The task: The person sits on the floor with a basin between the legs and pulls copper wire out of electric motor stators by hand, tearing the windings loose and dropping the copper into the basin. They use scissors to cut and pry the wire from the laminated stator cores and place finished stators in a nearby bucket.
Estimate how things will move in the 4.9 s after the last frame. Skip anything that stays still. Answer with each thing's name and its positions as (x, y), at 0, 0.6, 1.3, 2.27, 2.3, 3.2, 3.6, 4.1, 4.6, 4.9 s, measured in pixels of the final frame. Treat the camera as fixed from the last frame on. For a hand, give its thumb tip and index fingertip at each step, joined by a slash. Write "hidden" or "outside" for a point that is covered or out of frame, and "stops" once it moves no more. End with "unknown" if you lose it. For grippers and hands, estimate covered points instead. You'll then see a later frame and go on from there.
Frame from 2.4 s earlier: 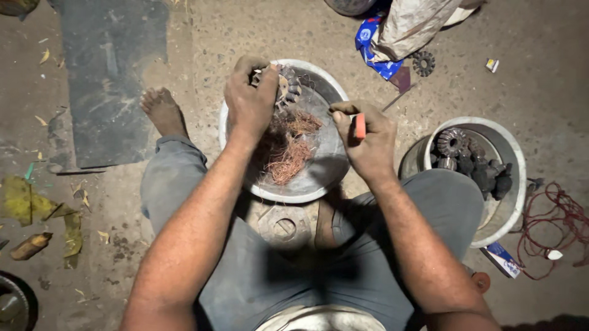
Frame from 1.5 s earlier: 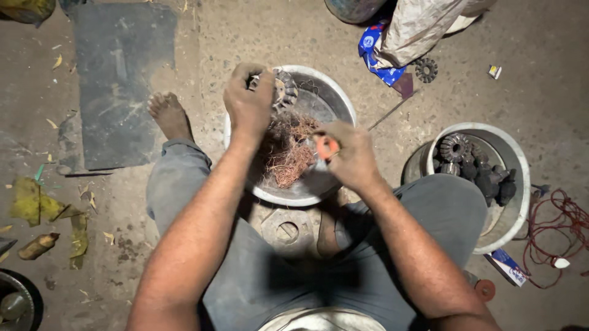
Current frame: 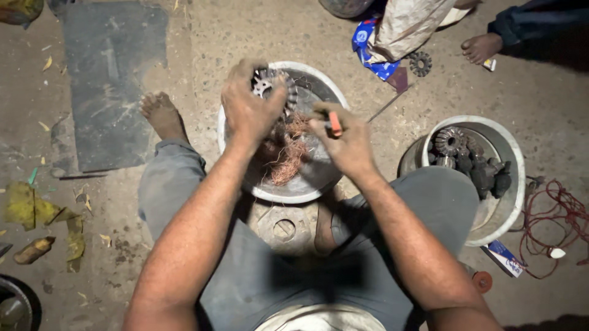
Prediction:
copper-wound motor stator: (273, 90) (273, 90) (280, 94) (286, 92) (287, 93) (278, 91) (277, 93) (264, 85) (279, 96) (288, 101)
orange-handled scissors: (333, 124) (337, 120) (318, 129) (342, 121) (346, 120) (319, 133) (323, 139) (324, 142) (312, 137) (329, 131)
tangled copper wire: (291, 143) (291, 141) (290, 151) (298, 142) (298, 142) (293, 144) (291, 146) (289, 142) (287, 154) (292, 151)
left hand: (277, 79)/(264, 68) (277, 78)/(265, 67) (283, 84)/(269, 72) (289, 88)/(277, 70) (291, 91)/(280, 73) (284, 81)/(267, 69) (276, 77)/(266, 72) (258, 65)/(251, 62) (289, 90)/(276, 76) (292, 98)/(283, 80)
right hand: (309, 127)/(311, 116) (309, 127)/(311, 117) (301, 127)/(305, 120) (323, 120)/(321, 119) (326, 118)/(324, 118) (305, 137)/(305, 129) (319, 132)/(316, 125) (324, 132)/(323, 126) (312, 135)/(308, 127) (319, 135)/(317, 139)

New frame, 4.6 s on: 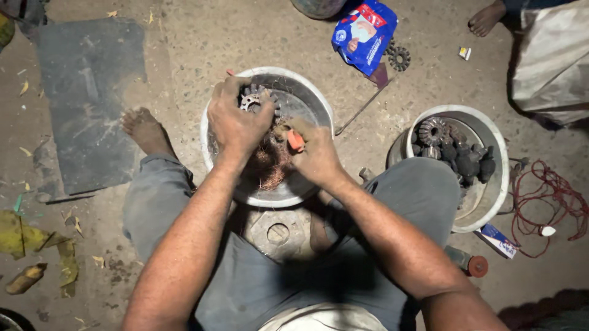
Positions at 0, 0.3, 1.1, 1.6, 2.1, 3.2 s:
copper-wound motor stator: (257, 102) (265, 106) (258, 107) (248, 104) (216, 103) (188, 130)
orange-handled scissors: (294, 140) (312, 132) (307, 137) (306, 138) (246, 311) outside
left hand: (266, 95)/(251, 83) (269, 103)/(259, 86) (268, 97)/(251, 88) (245, 85)/(233, 80) (201, 73)/(204, 86) (172, 104)/(177, 111)
right hand: (294, 138)/(289, 130) (300, 137)/(300, 141) (289, 137)/(292, 120) (289, 132)/(302, 138) (252, 302)/(236, 298) (499, 257)/(506, 248)

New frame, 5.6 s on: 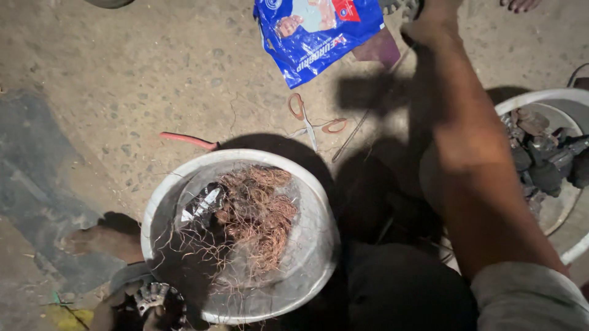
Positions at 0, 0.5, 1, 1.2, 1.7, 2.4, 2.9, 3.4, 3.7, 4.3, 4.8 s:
copper-wound motor stator: (158, 302) (163, 300) (160, 298) (163, 288) (159, 289) (151, 284) (167, 290) (142, 306) (186, 302) (169, 276) (171, 248)
bare toothed stator cores: hidden hidden hidden outside (320, 126) (451, 188) hidden hidden hidden hidden hidden
left hand: (164, 306)/(145, 281) (175, 308)/(157, 283) (176, 303)/(158, 277) (169, 295)/(150, 270) (163, 297)/(143, 273) (154, 286)/(138, 269) (172, 288)/(137, 272) (147, 294)/(132, 282) (168, 298)/(155, 287) (146, 271)/(137, 258) (137, 246)/(133, 232)

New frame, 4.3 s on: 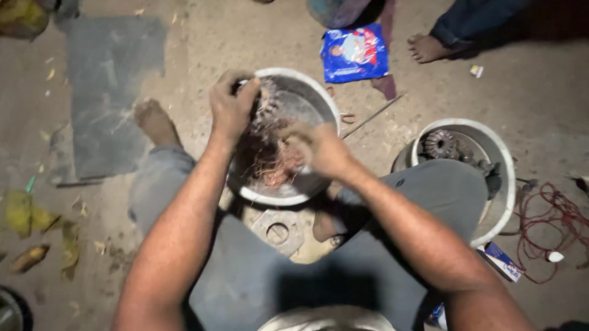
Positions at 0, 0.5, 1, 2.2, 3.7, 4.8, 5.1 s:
copper-wound motor stator: (260, 98) (261, 94) (278, 104) (271, 101) (261, 94) (264, 91) (258, 90)
left hand: (259, 82)/(254, 77) (253, 76)/(247, 74) (272, 85)/(275, 85) (291, 101)/(272, 80) (271, 86)/(257, 70) (285, 94)/(256, 67) (272, 86)/(252, 64)
right hand: (294, 137)/(290, 130) (285, 146)/(279, 140) (291, 134)/(291, 129) (291, 125)/(291, 127) (305, 113)/(300, 112) (295, 121)/(292, 104) (307, 112)/(301, 109)

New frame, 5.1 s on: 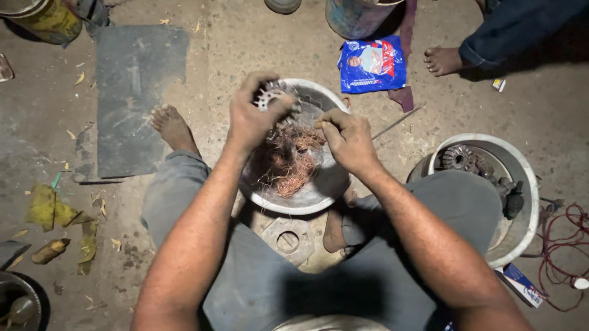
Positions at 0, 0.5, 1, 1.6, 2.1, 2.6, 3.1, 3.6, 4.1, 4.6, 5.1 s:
copper-wound motor stator: (276, 101) (281, 101) (276, 98) (270, 88) (286, 99) (292, 108) (284, 99) (281, 100) (275, 93) (283, 101) (284, 110)
left hand: (290, 98)/(272, 76) (302, 105)/(277, 78) (296, 91)/(271, 74) (294, 83)/(266, 65) (303, 96)/(284, 76) (309, 107)/(286, 82) (304, 98)/(282, 77) (303, 99)/(275, 75) (294, 94)/(270, 72) (290, 93)/(276, 76) (274, 84)/(277, 86)
right hand: (323, 124)/(318, 121) (312, 126)/(308, 120) (313, 131)/(308, 115) (319, 122)/(316, 113) (321, 119)/(317, 116) (312, 135)/(313, 119) (331, 118)/(326, 117) (316, 130)/(314, 112) (340, 115)/(333, 115) (314, 130)/(315, 112) (321, 128)/(317, 125)

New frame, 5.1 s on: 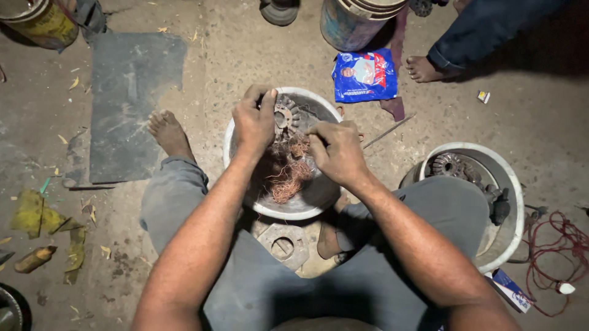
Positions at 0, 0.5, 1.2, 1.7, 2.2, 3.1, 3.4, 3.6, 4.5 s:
copper-wound motor stator: (281, 118) (267, 109) (276, 112) (271, 111) (279, 112) (282, 114) (279, 113) (280, 112) (282, 117)
left hand: (271, 92)/(274, 94) (250, 85)/(256, 88) (264, 86)/(266, 89) (259, 84)/(262, 89) (268, 85)/(268, 87) (271, 87)/(271, 88) (267, 86)/(267, 87) (272, 87)/(273, 88) (274, 91)/(269, 91)
right hand: (316, 135)/(313, 132) (331, 132)/(327, 132) (320, 134)/(316, 134) (321, 159)/(318, 155) (317, 130)/(314, 132) (320, 130)/(313, 130) (330, 128)/(324, 126) (313, 155)/(311, 148) (311, 144)/(304, 140)

